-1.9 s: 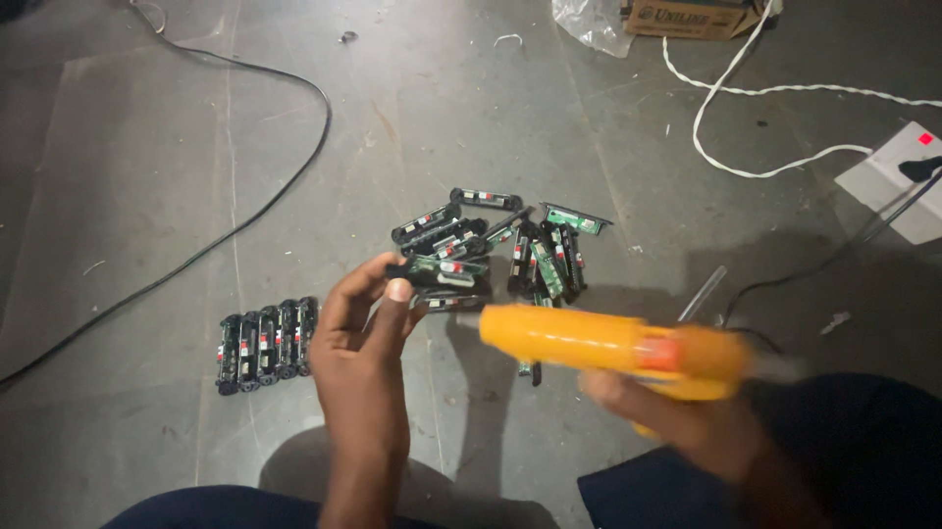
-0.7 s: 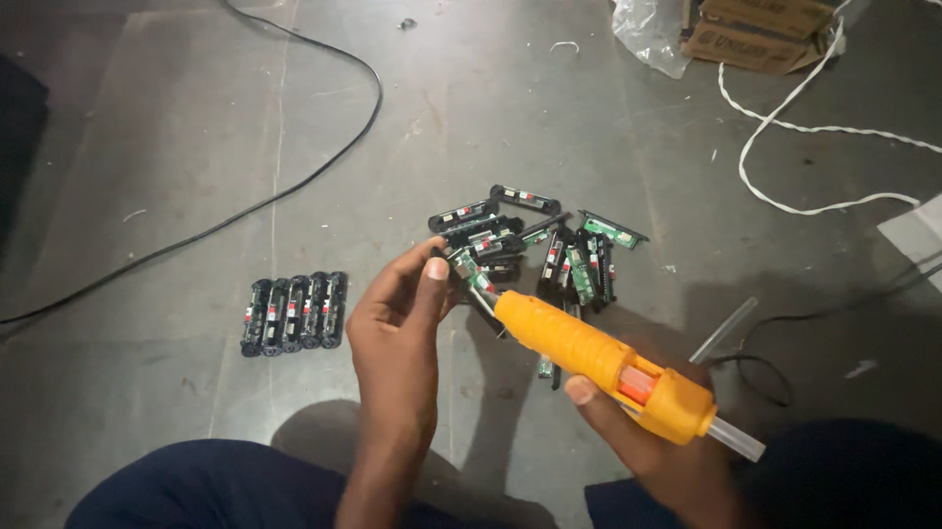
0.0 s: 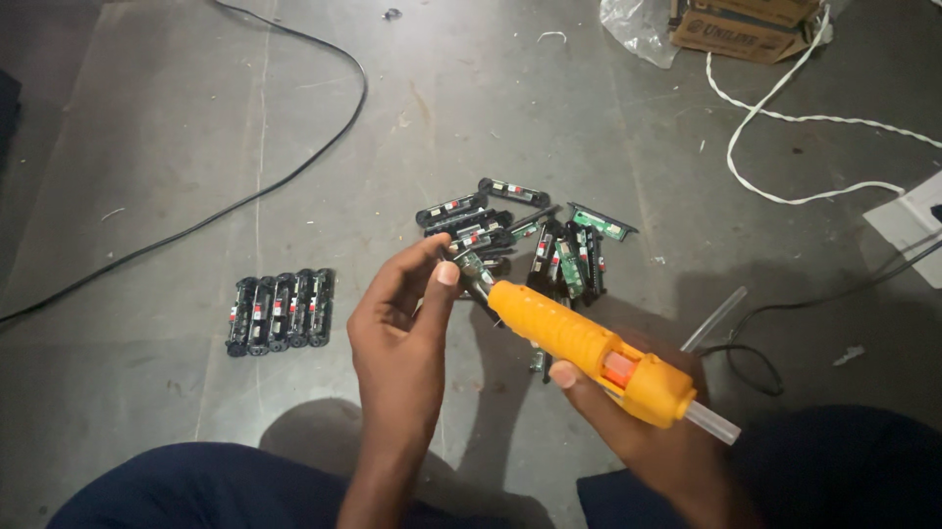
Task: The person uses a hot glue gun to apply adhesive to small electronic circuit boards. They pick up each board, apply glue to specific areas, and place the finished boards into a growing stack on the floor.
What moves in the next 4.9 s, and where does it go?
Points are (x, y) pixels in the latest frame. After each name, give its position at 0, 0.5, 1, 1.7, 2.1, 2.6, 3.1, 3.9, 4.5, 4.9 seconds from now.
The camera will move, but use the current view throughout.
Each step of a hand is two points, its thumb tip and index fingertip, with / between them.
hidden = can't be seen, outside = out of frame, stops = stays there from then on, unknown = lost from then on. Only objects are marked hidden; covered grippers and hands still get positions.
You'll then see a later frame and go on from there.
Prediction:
yellow hot glue gun: (593, 353) (594, 353) (594, 353) (600, 353) (599, 353) (601, 352) (603, 353) (601, 352) (602, 347) (603, 336)
left hand: (448, 266)/(443, 238) (444, 268)/(442, 239) (436, 266)/(434, 235) (428, 265)/(426, 235) (429, 266)/(425, 233) (438, 267)/(434, 236) (435, 267)/(428, 232) (448, 271)/(440, 238) stops
right hand: (557, 379)/(570, 355) (561, 377)/(571, 355) (561, 378)/(575, 360) (566, 378)/(581, 354) (567, 380)/(578, 355) (566, 379)/(579, 355) (569, 380)/(576, 350) (567, 377)/(581, 355) (570, 376)/(579, 346) (576, 373)/(590, 357)

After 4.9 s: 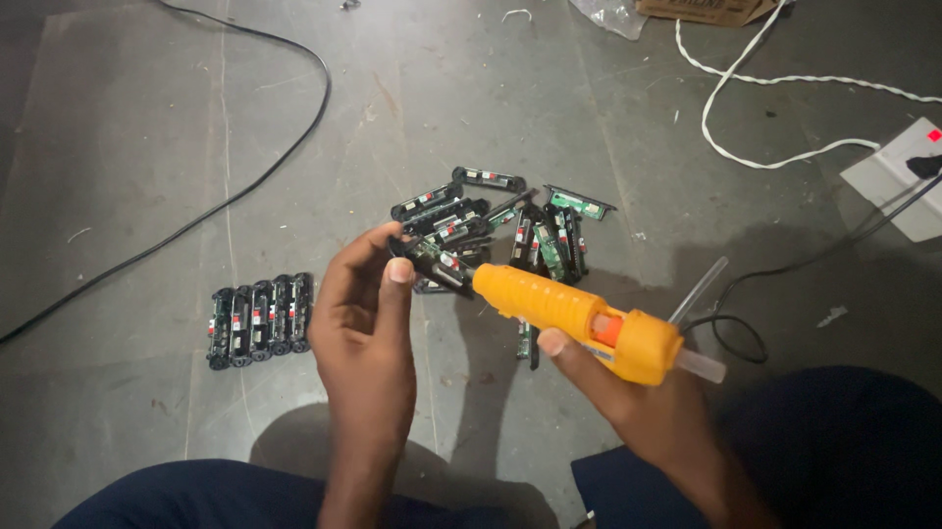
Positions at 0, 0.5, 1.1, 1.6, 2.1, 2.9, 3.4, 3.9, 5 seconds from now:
yellow hot glue gun: (578, 317) (592, 339) (684, 267) (679, 267) (604, 313) (585, 336) (579, 335) stops
green circuit board with black faceplate: (434, 264) (384, 263) (387, 261) (396, 255) (409, 257) (407, 261) (412, 262) (424, 263) (434, 264)
left hand: (404, 264)/(394, 228) (341, 258)/(336, 232) (323, 264)/(334, 241) (334, 262)/(351, 242) (357, 260)/(360, 230) (344, 256)/(355, 232) (360, 256)/(360, 226) (388, 257)/(378, 223) (400, 261)/(386, 225)
right hand: (553, 357)/(568, 340) (581, 355)/(570, 355) (698, 259)/(652, 266) (687, 266)/(644, 277) (586, 339)/(572, 333) (554, 369)/(571, 344) (551, 368)/(572, 348) (544, 371)/(574, 339) (543, 370)/(570, 337)

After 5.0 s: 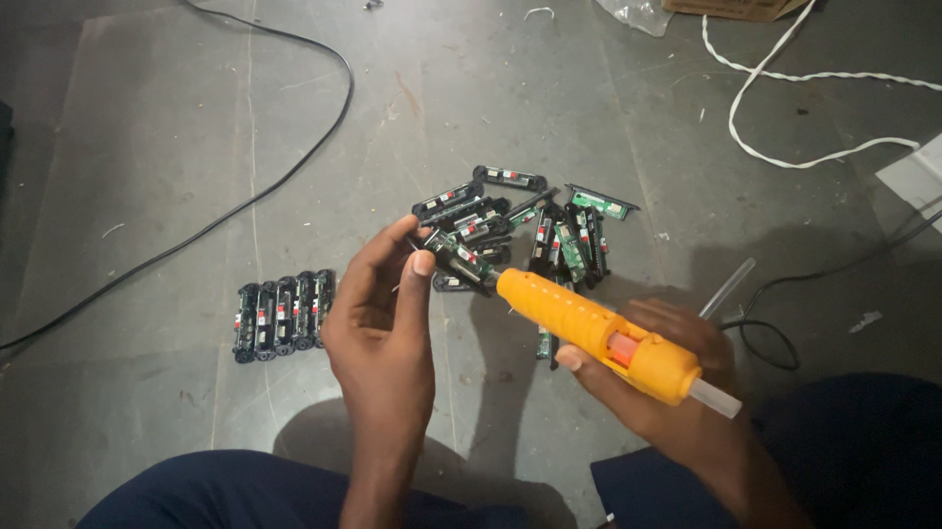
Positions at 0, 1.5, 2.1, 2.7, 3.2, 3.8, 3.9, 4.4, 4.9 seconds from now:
yellow hot glue gun: (599, 334) (603, 332) (604, 330) (606, 324) (781, 253) (633, 337) (626, 343) (618, 340) (611, 339)
green circuit board with black faceplate: (458, 260) (457, 258) (461, 260) (455, 255) (455, 262) (485, 284) (489, 287) stops
left hand: (424, 257)/(409, 221) (425, 257)/(412, 219) (424, 260)/(413, 221) (419, 258)/(405, 218) (403, 256)/(402, 224) (444, 260)/(447, 229) (453, 261)/(454, 230) (468, 269)/(462, 235) (472, 271)/(464, 237)
right hand: (566, 368)/(595, 335) (571, 364)/(603, 346) (570, 359)/(601, 344) (583, 360)/(608, 349) (795, 247)/(747, 242) (599, 370)/(612, 347) (594, 371)/(611, 344) (580, 364)/(612, 354) (577, 365)/(606, 357)

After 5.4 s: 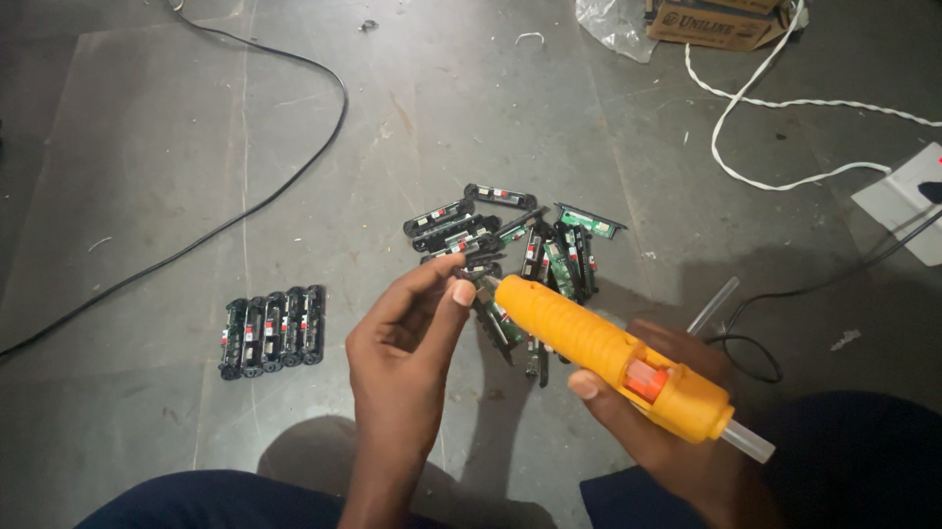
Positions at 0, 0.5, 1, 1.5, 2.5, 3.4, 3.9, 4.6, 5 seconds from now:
yellow hot glue gun: (612, 359) (619, 362) (608, 371) (609, 371) (691, 330) (788, 285) (892, 326) (686, 279) (677, 277)
green circuit board with black faceplate: (492, 317) (487, 326) (485, 338) (484, 339) (458, 313) (433, 284) (433, 274) (511, 282) (534, 295)
left hand: (463, 291)/(458, 260) (462, 290)/(457, 264) (467, 295)/(467, 266) (468, 295)/(465, 267) (411, 279)/(424, 250) (373, 280)/(378, 244) (377, 282)/(382, 251) (471, 305)/(467, 266) (496, 320)/(491, 276)
right hand: (578, 384)/(602, 356) (583, 385)/(614, 370) (573, 398)/(613, 378) (572, 398)/(612, 385) (680, 378)/(664, 334) (713, 270)/(743, 261) (866, 244)/(865, 246) (639, 298)/(647, 269) (627, 305)/(640, 286)

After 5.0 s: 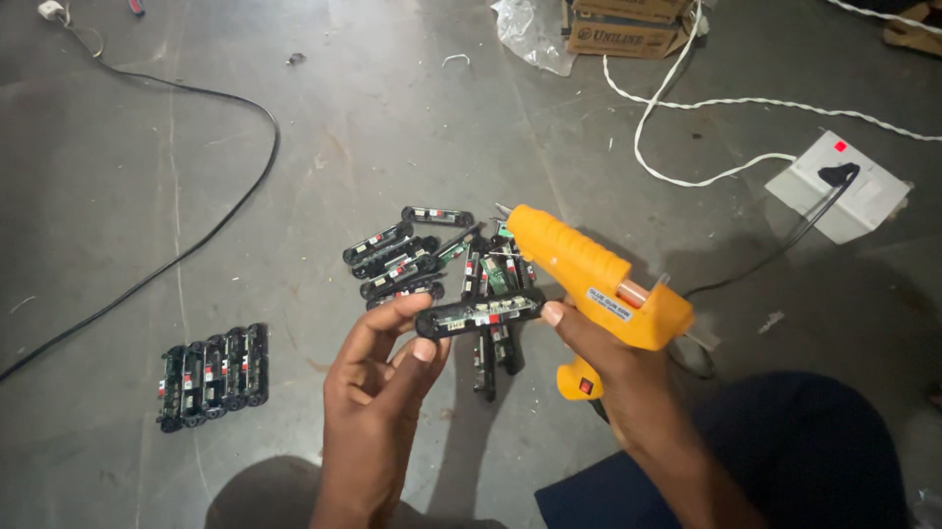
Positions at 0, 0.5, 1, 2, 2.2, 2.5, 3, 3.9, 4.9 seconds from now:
yellow hot glue gun: (598, 285) (605, 284) (615, 279) (619, 278) (618, 278) (618, 277) (612, 278) (679, 289) (673, 275)
green circuit board with black faceplate: (480, 313) (491, 317) (499, 322) (501, 324) (502, 323) (502, 321) (494, 322) (266, 362) (266, 362)
green circuit board with black faceplate: (405, 297) (405, 297) (405, 297) (405, 297) (405, 297) (405, 297) (405, 297) (405, 297) (433, 375)
left hand: (428, 344)/(422, 301) (434, 344)/(431, 309) (437, 345)/(437, 314) (440, 347)/(441, 324) (443, 347)/(441, 324) (445, 348)/(443, 323) (438, 348)/(436, 327) (334, 384)/(338, 386) (417, 356)/(402, 353)
right hand: (554, 316)/(567, 297) (559, 312)/(571, 304) (565, 312)/(577, 304) (568, 311)/(583, 298) (565, 311)/(581, 300) (568, 311)/(580, 301) (562, 306)/(577, 299) (630, 318)/(641, 306) (619, 298)/(629, 279)

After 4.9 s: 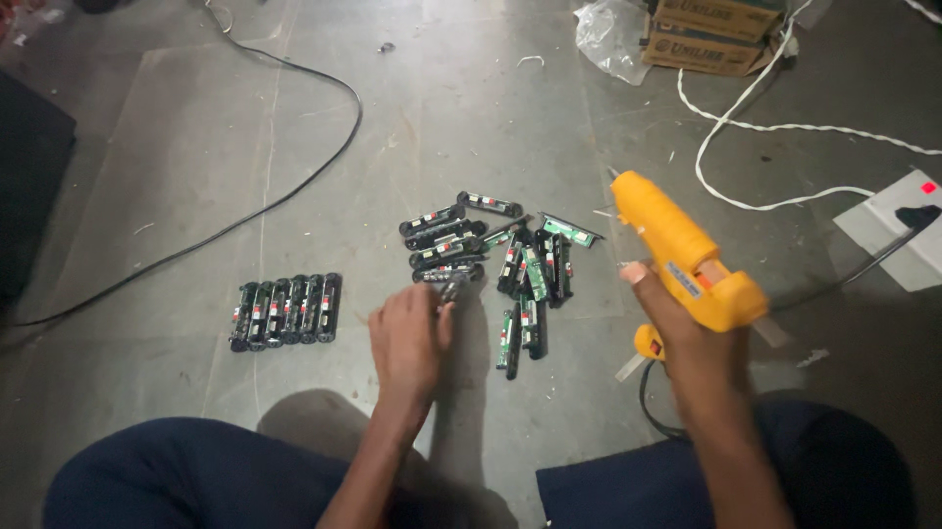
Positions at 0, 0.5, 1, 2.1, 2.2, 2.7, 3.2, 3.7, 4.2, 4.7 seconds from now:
yellow hot glue gun: (687, 257) (585, 288) (563, 315) (555, 323) (560, 323) (562, 324) (524, 325) stops
green circuit board with black faceplate: (450, 291) (410, 281) (388, 256) (383, 250) (382, 248) (381, 249) (393, 252) stops
left hand: (448, 310)/(434, 305) (416, 283)/(398, 234) (398, 266)/(396, 218) (383, 250)/(391, 209) (384, 248)/(400, 208) (380, 245)/(396, 211) (389, 252)/(404, 223) (402, 258)/(417, 233) stops
right hand: (631, 271)/(647, 258) (567, 308)/(558, 301) (540, 338)/(535, 333) (532, 349)/(528, 336) (534, 348)/(527, 339) (534, 350)/(526, 343) (497, 350)/(518, 317) (497, 351)/(527, 342) (497, 351)/(529, 343) (499, 355)/(528, 326)

